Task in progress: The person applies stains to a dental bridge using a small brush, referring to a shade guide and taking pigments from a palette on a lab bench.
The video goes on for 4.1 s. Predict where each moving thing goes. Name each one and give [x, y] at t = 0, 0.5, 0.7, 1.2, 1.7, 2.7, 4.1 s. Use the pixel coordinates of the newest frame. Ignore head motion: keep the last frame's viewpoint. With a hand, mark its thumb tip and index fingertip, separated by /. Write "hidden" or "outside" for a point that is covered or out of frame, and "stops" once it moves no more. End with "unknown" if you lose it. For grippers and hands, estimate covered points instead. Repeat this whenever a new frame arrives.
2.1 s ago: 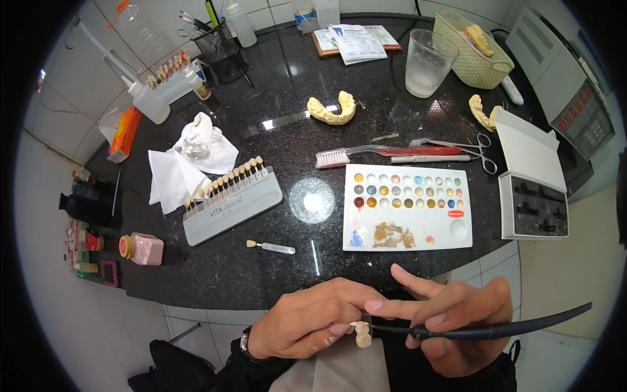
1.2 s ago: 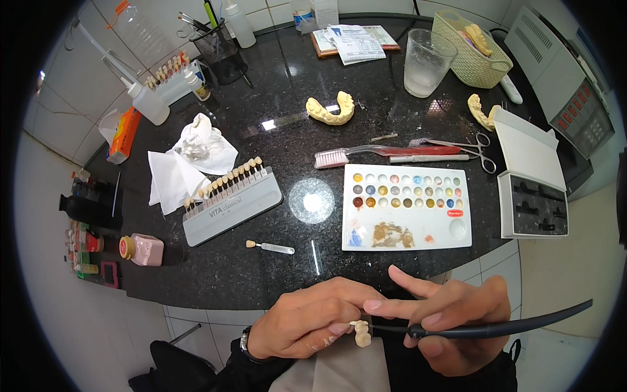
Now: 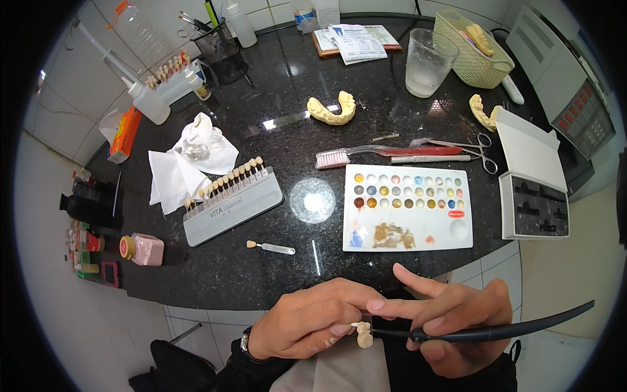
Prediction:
ceramic dental bridge on a peg: [363, 334] [363, 316] [366, 319] stops
black-handled staining brush: [484, 333] [464, 285] [463, 289] [467, 295] [471, 298] [473, 297] hidden
left hand: [350, 324]/[353, 328] [348, 312]/[350, 317] stops
right hand: [425, 341]/[446, 307] [444, 296]/[446, 275] [438, 299]/[441, 280] [425, 312]/[436, 288] [430, 312]/[440, 286] [429, 308]/[439, 284] unknown

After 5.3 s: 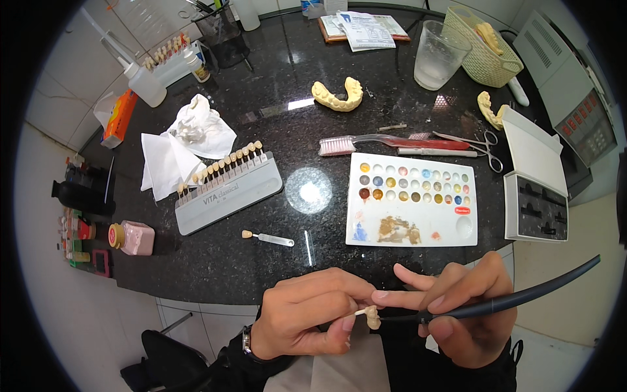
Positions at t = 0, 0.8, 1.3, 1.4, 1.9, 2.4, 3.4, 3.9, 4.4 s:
ceramic dental bridge on a peg: [372, 317] [372, 316] [372, 316] [374, 315] [372, 316] [371, 315] [365, 264] [380, 231] [388, 250]
black-handled staining brush: [491, 306] [491, 310] [491, 301] [491, 300] [491, 300] [490, 300] [497, 264] [507, 284] [457, 331]
right hand: [432, 321]/[447, 290] [425, 321]/[443, 289] [436, 314]/[450, 287] [436, 313]/[451, 284] [438, 311]/[451, 284] [436, 315]/[450, 286] [486, 257]/[487, 245] [495, 272]/[499, 261] [424, 320]/[456, 302]

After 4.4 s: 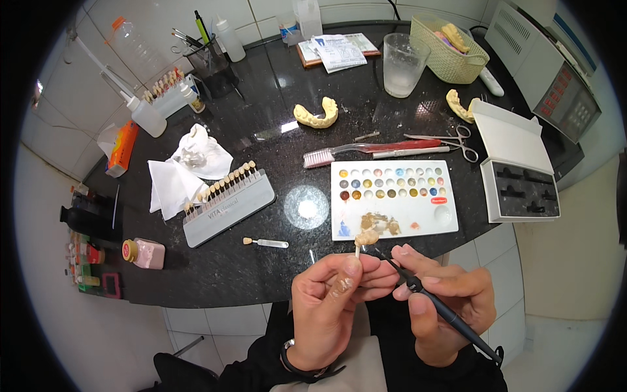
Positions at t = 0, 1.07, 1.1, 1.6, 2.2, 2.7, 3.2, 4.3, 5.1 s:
black-handled staining brush: [438, 305] [436, 293] [436, 293] [438, 289] [437, 296] [438, 295] stops
right hand: [405, 297]/[432, 277] [418, 292]/[435, 271] [419, 292]/[436, 271] [413, 289]/[435, 267] [411, 292]/[431, 271] [412, 292]/[434, 270] [419, 290]/[440, 269] stops

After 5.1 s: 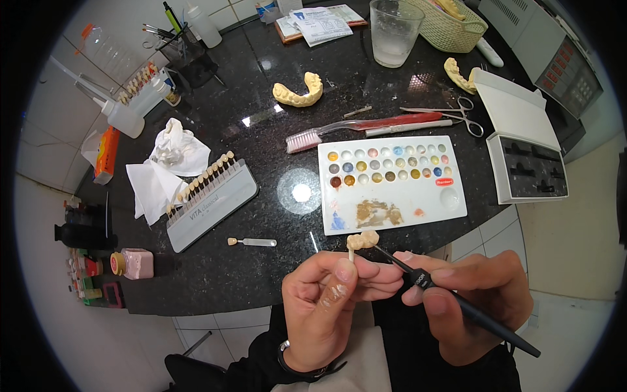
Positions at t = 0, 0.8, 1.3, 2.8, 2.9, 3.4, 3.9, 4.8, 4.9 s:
ceramic dental bridge on a peg: [362, 240] [357, 243] [359, 242] [343, 239] [341, 240] [346, 242] [333, 268] [338, 251] [342, 251]
black-handled staining brush: [458, 302] [458, 302] [458, 311] [431, 310] [431, 312] [444, 309] [451, 311] [440, 304] [440, 307]
left hand: [334, 273]/[366, 266] [327, 267]/[364, 270] [329, 268]/[365, 270] [317, 260]/[356, 273] [318, 260]/[355, 273] [325, 261]/[359, 272] [328, 282]/[351, 304] [321, 273]/[344, 297] [318, 269]/[344, 296]
right hand: [429, 296]/[453, 272] [440, 297]/[459, 274] [433, 303]/[458, 278] [404, 309]/[424, 292] [406, 311]/[425, 292] [415, 317]/[447, 286] [461, 321]/[465, 285] [440, 309]/[460, 283] [442, 311]/[459, 286]

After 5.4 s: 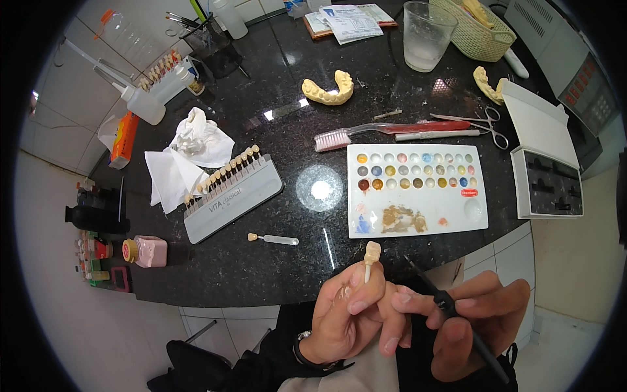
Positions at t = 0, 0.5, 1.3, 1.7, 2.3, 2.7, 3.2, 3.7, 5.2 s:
ceramic dental bridge on a peg: [372, 253] [372, 252] [380, 248] [200, 258] [210, 262] [213, 254] [203, 251] [198, 254] [198, 252]
black-handled staining brush: [458, 318] [459, 311] [508, 298] [500, 302] [290, 254] [292, 255] [279, 293] [236, 302] [231, 295]
single tooth shade tab: [273, 239] [273, 239] [273, 239] [273, 239] [261, 238] [266, 243] [244, 256] [204, 270] [200, 268]
left hand: [336, 270]/[356, 307] [340, 281]/[369, 301] [353, 263]/[365, 254] [196, 273]/[219, 281] [198, 281]/[220, 282] [200, 274]/[221, 275] [194, 268]/[212, 269] [192, 276]/[209, 272] [190, 274]/[209, 270]
right hand: [458, 323]/[476, 294] [459, 317]/[478, 287] [525, 290]/[516, 262] [477, 271]/[465, 247] [287, 249]/[271, 225] [292, 254]/[273, 233] [250, 263]/[253, 250] [207, 278]/[215, 272] [201, 273]/[213, 267]

